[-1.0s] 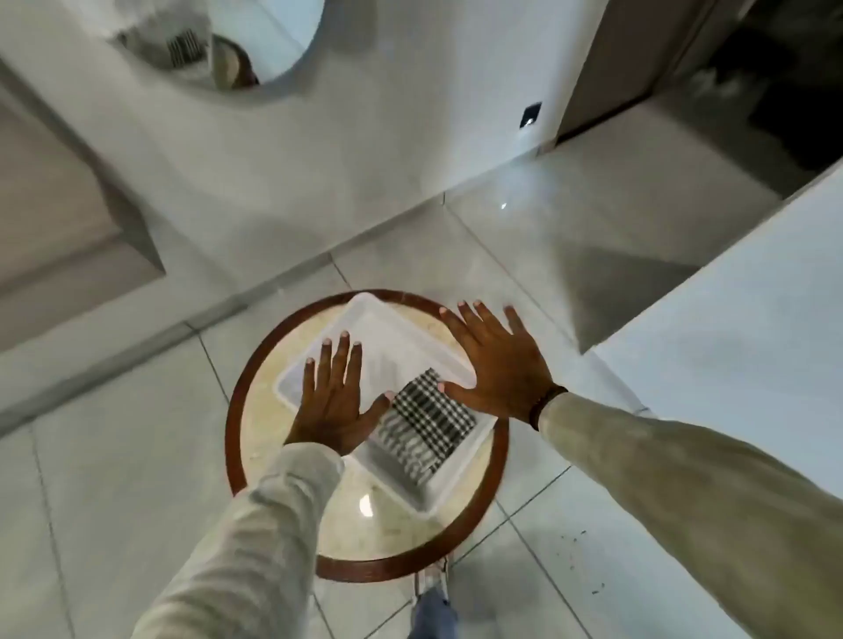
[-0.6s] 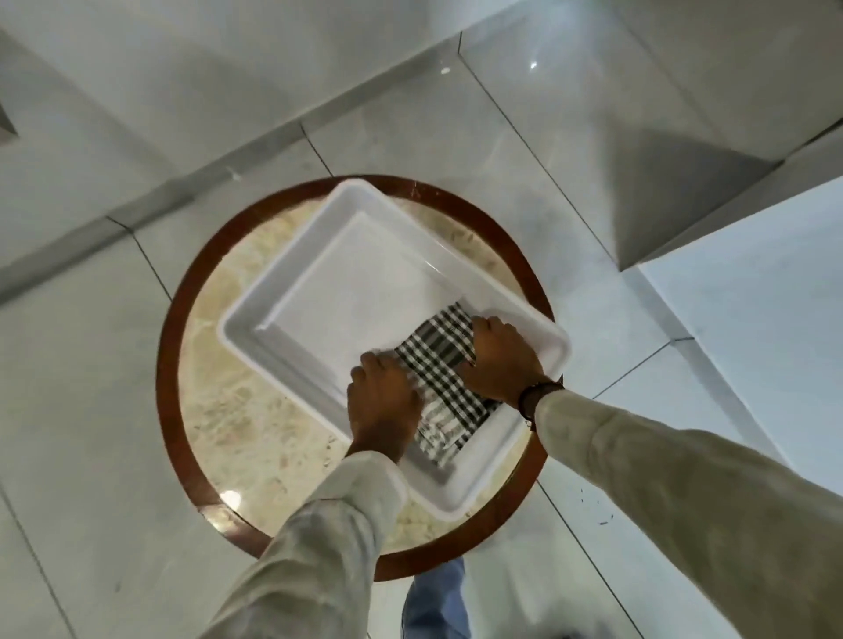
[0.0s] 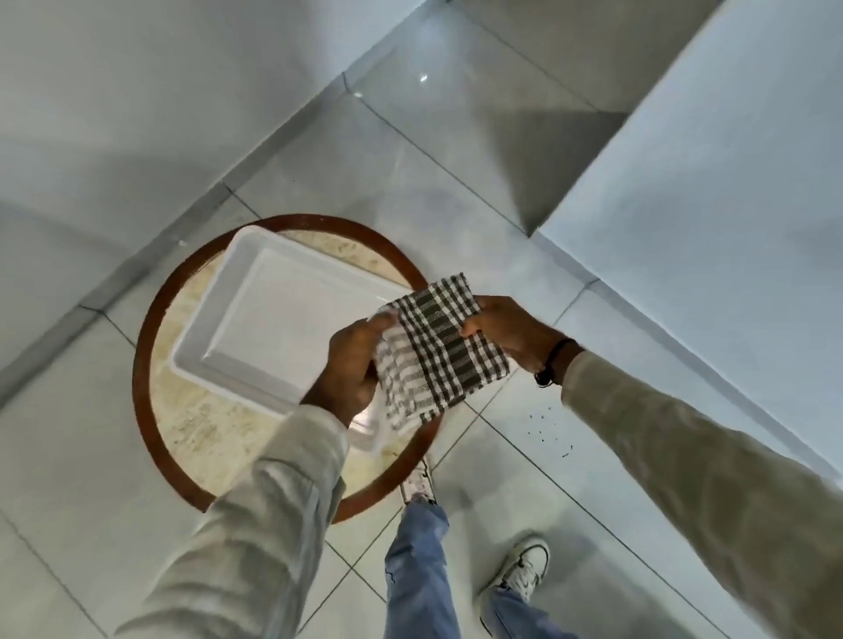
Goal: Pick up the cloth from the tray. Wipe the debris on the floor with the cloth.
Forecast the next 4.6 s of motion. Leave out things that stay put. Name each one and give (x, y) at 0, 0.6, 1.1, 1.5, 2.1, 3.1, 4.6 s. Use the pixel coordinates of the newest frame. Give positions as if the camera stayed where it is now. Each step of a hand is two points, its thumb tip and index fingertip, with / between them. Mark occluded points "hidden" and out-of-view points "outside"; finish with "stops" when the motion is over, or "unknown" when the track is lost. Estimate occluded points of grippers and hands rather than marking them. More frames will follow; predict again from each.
black and white checkered cloth: (439, 349) (645, 491) (598, 467) (571, 449) (552, 442) (553, 437) (527, 425)
left hand: (403, 319)/(408, 323) (625, 428)/(634, 442) (526, 425)/(527, 403) (508, 409)/(505, 387) stops
right hand: (466, 337)/(451, 317) (669, 494)/(656, 483) (600, 473)/(601, 467) (566, 452)/(586, 441) (550, 447)/(566, 433) (555, 443)/(566, 425) (527, 435)/(536, 417)

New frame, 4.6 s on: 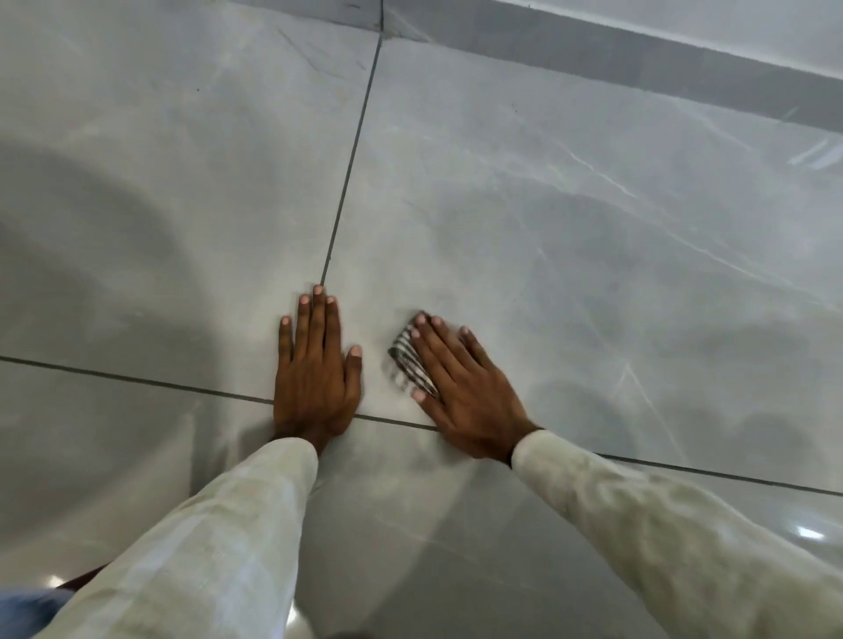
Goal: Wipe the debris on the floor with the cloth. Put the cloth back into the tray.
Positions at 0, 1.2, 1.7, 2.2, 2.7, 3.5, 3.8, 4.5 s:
black and white checkered cloth: (414, 361) (533, 303) (460, 381) (447, 356) (455, 376) (568, 370) hidden hidden
left hand: (349, 347)/(324, 298) (348, 347)/(320, 300) (350, 348)/(323, 301) (351, 349)/(323, 301) (400, 322)/(392, 346) (494, 370)/(458, 354) unknown
right hand: (420, 382)/(419, 329) (527, 305)/(546, 263) (467, 408)/(457, 355) (450, 370)/(451, 317) (457, 336)/(457, 340) (603, 333)/(601, 312) unknown

